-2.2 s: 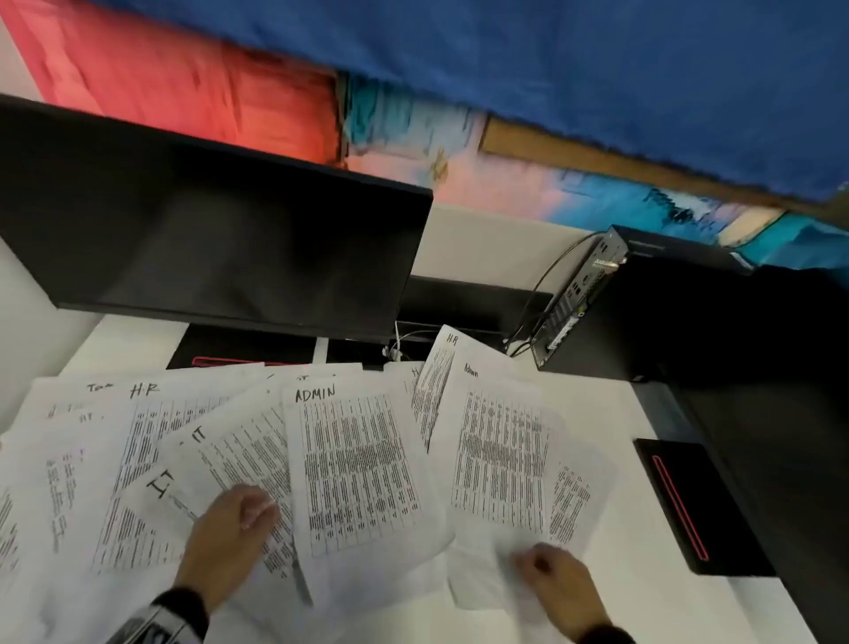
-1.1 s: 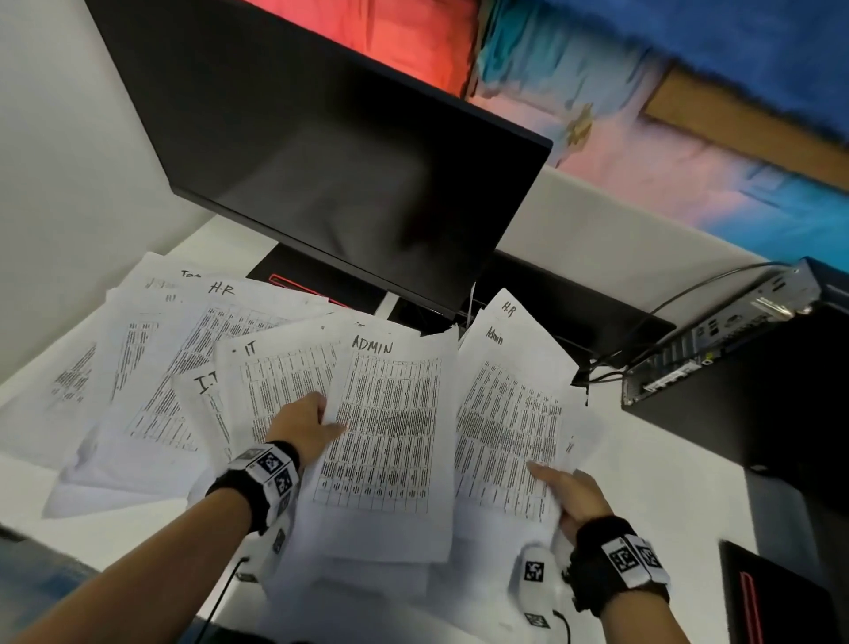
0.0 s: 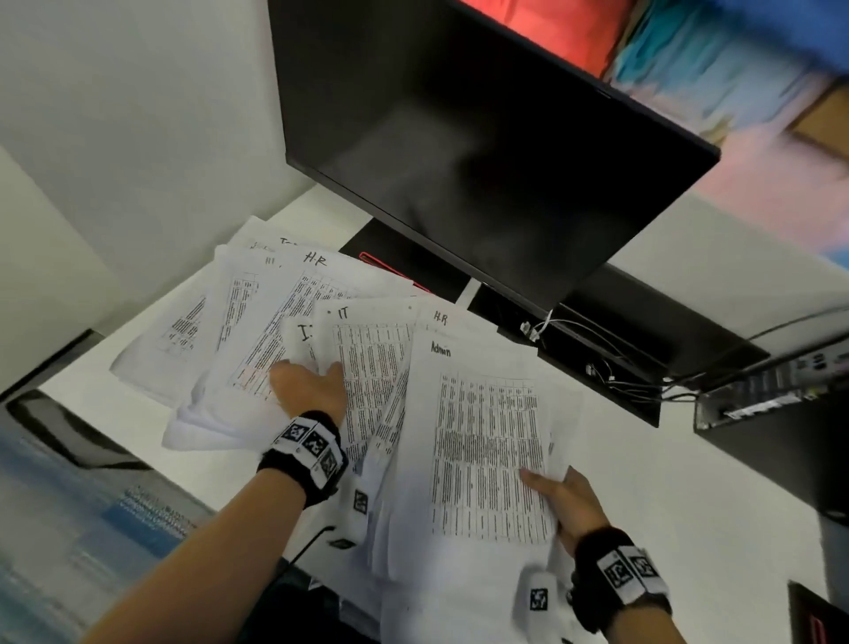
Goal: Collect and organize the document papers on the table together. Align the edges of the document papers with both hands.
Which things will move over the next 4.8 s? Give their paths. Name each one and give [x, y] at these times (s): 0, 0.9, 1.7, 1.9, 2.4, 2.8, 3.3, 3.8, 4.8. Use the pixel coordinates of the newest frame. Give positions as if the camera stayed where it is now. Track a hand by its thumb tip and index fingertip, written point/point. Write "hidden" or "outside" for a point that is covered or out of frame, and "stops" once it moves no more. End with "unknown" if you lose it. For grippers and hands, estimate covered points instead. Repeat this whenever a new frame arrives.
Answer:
stack of printed papers marked HR: [265, 332] [265, 332] [286, 340] [302, 345] [337, 348] [319, 225] [459, 447] [509, 471] [569, 352]
stack of printed papers marked Admin: [480, 465] [508, 470] [471, 446] [472, 447] [465, 448] [467, 447] hidden hidden hidden
printed papers marked IT and ADMIN: [365, 392] [410, 426] hidden hidden hidden hidden hidden hidden hidden
left hand: [338, 365]/[293, 374] [402, 361]/[360, 334] [370, 337]/[346, 312] [275, 316]/[199, 285] [300, 347]/[279, 330] [239, 229]/[241, 208] [421, 415]/[375, 377] [461, 422]/[454, 401] [546, 296]/[509, 233]
right hand: [516, 477]/[520, 465] [548, 484]/[539, 475] [500, 456]/[509, 456] [510, 460]/[525, 460] [499, 461]/[501, 458] [506, 461]/[506, 455] [547, 415]/[508, 424] [540, 471]/[545, 467] [594, 371]/[615, 336]

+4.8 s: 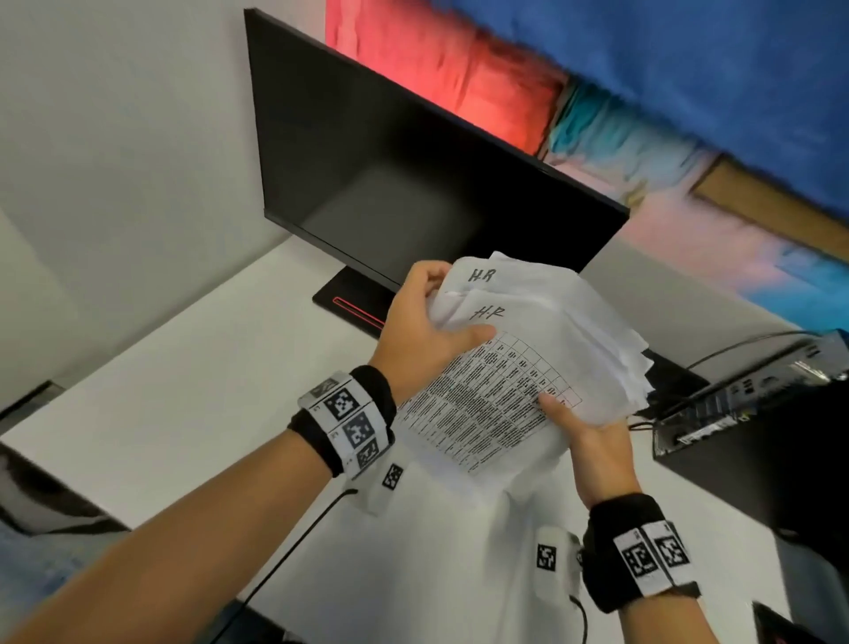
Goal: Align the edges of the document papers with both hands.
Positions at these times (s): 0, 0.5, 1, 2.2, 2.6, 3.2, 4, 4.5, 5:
stack of printed papers marked HR: [511, 378] [510, 374] [493, 330] [471, 363] [472, 363] [461, 362] [486, 356] [465, 371] [466, 364]
left hand: [494, 332]/[460, 279] [471, 353]/[458, 323] [421, 324]/[425, 306] [412, 265]/[396, 286] [405, 259]/[390, 297] [424, 301]/[396, 282] [393, 299]/[389, 284] [389, 284]/[377, 294] [404, 349]/[376, 310]
right hand: [545, 399]/[562, 367] [553, 400]/[558, 366] [570, 412]/[550, 400] [554, 397]/[601, 364] [581, 368]/[577, 384] [545, 385]/[577, 361] [559, 401]/[574, 375] [558, 400]/[597, 353] [548, 405]/[558, 371]

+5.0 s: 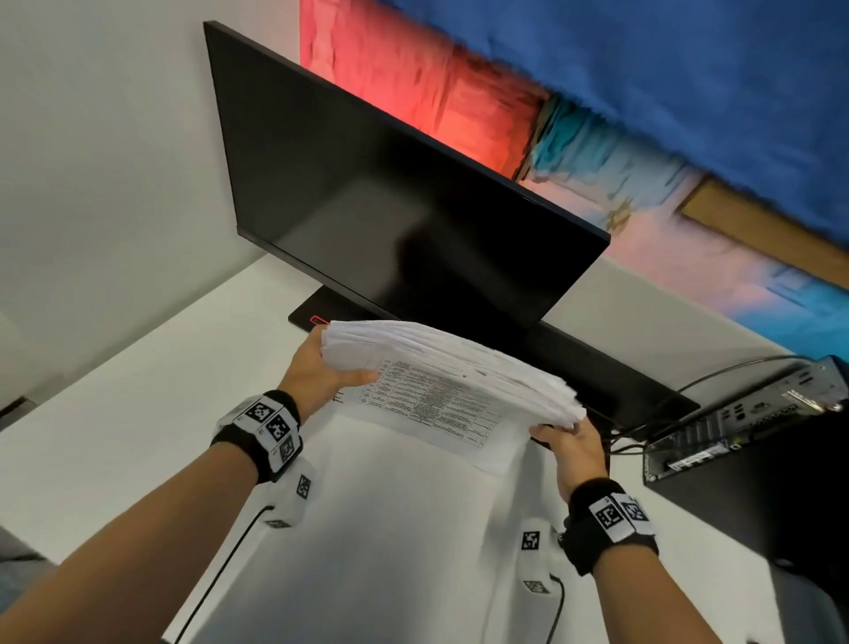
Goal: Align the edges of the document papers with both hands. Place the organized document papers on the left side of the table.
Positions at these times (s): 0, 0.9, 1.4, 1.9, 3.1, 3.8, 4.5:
stack of printed papers marked HR: [444, 392] [445, 410] [453, 412] [463, 398] [448, 403] [457, 366] [465, 382]
left hand: [377, 377]/[350, 334] [378, 375]/[356, 340] [379, 369]/[354, 340] [388, 324]/[375, 323] [367, 386]/[362, 338] [487, 315]/[474, 307] [404, 366]/[381, 330]
right hand: [531, 434]/[541, 398] [530, 471]/[541, 457] [528, 471]/[539, 446] [518, 443]/[536, 424] [508, 458]/[523, 437] [497, 368]/[533, 324] [501, 408]/[504, 387]

